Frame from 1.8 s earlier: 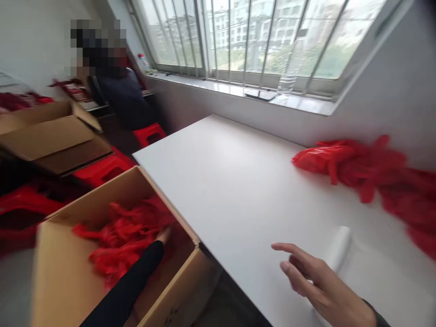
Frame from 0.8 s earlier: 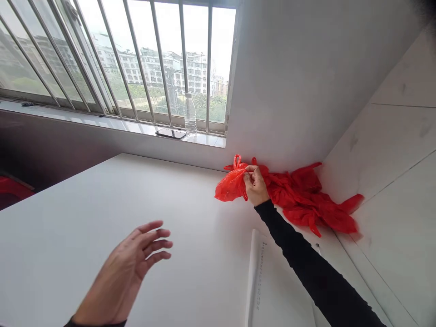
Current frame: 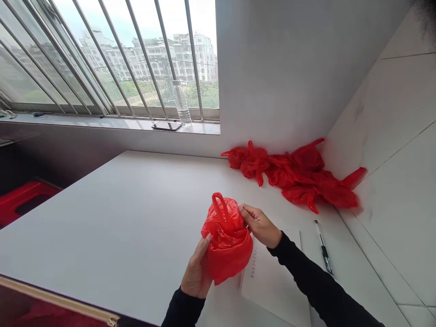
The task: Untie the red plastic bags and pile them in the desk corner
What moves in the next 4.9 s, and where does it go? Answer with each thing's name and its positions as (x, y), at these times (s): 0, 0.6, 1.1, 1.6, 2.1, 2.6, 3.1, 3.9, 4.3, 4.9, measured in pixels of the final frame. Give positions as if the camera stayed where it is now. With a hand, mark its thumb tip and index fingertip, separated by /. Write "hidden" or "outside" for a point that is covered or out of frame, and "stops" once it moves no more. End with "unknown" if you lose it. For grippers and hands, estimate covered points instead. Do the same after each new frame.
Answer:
knotted red plastic bag: (227, 240) (231, 253) (231, 258) (224, 252) (224, 252) (217, 251) (217, 251) (216, 239) (218, 237) (220, 237)
left hand: (211, 236)/(217, 230) (217, 238)/(222, 233) (224, 242)/(223, 232) (217, 239)/(219, 224) (226, 249)/(222, 236) (218, 242)/(215, 229) (220, 246)/(213, 234) (221, 241)/(216, 230) (220, 251)/(218, 230) (220, 248)/(217, 229)
right hand: (239, 208)/(234, 218) (232, 226)/(229, 223) (233, 236)/(228, 227) (230, 231)/(228, 227) (229, 233)/(231, 231) (228, 243)/(224, 241) (229, 244)/(229, 244) (235, 226)/(229, 239) (233, 230)/(224, 230) (230, 240)/(223, 234)

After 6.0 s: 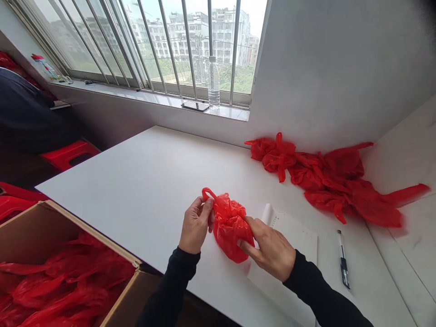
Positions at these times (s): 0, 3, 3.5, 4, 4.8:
knotted red plastic bag: (279, 157) (279, 157) (279, 157) (265, 162) (251, 235)
right hand: (242, 240)/(242, 226) (245, 227)/(242, 216) (261, 171)/(261, 163) (263, 175)/(262, 168) (272, 219)/(259, 210)

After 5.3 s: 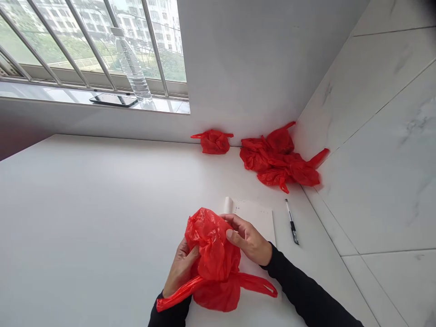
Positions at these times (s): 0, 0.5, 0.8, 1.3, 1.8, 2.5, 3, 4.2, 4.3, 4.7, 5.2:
knotted red plastic bag: (213, 260) (215, 266) (221, 275) (221, 273) (217, 267) (211, 256) (211, 252) (214, 243) (215, 239) (215, 235) (215, 233)
left hand: (204, 240)/(203, 230) (208, 241)/(209, 231) (217, 241)/(218, 229) (221, 248)/(220, 229) (206, 239)/(212, 239) (207, 246)/(200, 224) (216, 252)/(204, 230) (206, 239)/(206, 233) (210, 243)/(207, 230) (211, 240)/(206, 225) (219, 249)/(205, 220)
right hand: (227, 232)/(217, 226) (225, 242)/(217, 236) (225, 233)/(220, 235) (228, 229)/(224, 224) unknown

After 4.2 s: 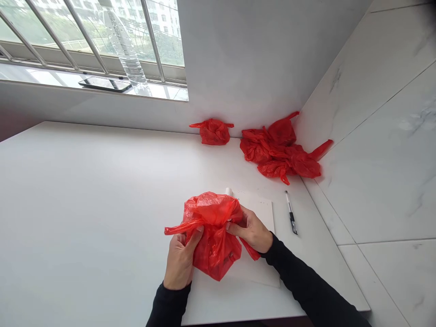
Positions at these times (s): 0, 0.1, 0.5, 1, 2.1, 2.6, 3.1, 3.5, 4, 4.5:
knotted red plastic bag: (213, 233) (214, 228) (213, 225) (214, 222) (210, 231) (205, 233) (203, 236) (201, 246) (181, 273) hidden
left hand: (205, 228)/(204, 223) (208, 233)/(205, 219) (210, 230)/(205, 215) (218, 238)/(204, 210) (197, 227)/(198, 212) (192, 231)/(189, 210) (174, 228)/(181, 216) (178, 239)/(170, 269) (100, 270)/(126, 292) unknown
right hand: (228, 226)/(220, 213) (229, 220)/(223, 213) (232, 213)/(226, 210) (226, 227)/(224, 203) (227, 244)/(219, 218) (223, 238)/(220, 220) (227, 219)/(217, 215) (225, 245)/(217, 218) (232, 259)/(228, 240) unknown

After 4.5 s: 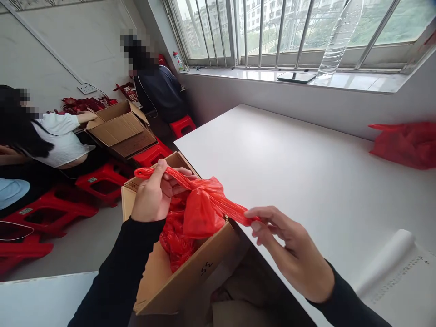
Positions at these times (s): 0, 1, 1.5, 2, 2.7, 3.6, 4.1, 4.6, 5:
knotted red plastic bag: (407, 145) (407, 145) (407, 145) (411, 120) (395, 123) (392, 214) (396, 218) (414, 229) (402, 215)
right hand: (260, 226)/(247, 221) (249, 244)/(232, 240) (373, 167)/(365, 162) (382, 137)/(390, 132) (390, 146)/(384, 138) outside outside outside outside

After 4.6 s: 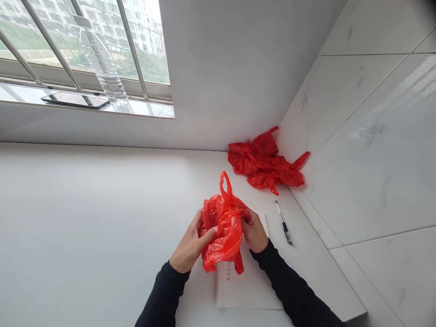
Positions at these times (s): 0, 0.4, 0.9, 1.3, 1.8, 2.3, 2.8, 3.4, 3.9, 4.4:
knotted red plastic bag: (223, 229) (214, 224) (218, 224) (218, 225) (215, 219) (219, 211) (215, 210) (216, 206) (212, 215) (212, 212)
left hand: (220, 227)/(219, 207) (213, 220)/(211, 207) (216, 221)/(211, 206) (211, 216)/(213, 213) (206, 212)/(206, 208) (220, 227)/(212, 201) (215, 220)/(212, 199) (218, 226)/(210, 203) (207, 214)/(206, 212) (209, 214)/(209, 207)
right hand: (233, 214)/(228, 214) (226, 223)/(221, 212) (231, 217)/(226, 205) (229, 219)/(227, 214) (229, 217)/(224, 214) (234, 211)/(229, 204) (230, 216)/(228, 205) (230, 218)/(230, 203) (238, 210)/(229, 205) (229, 216)/(228, 207)

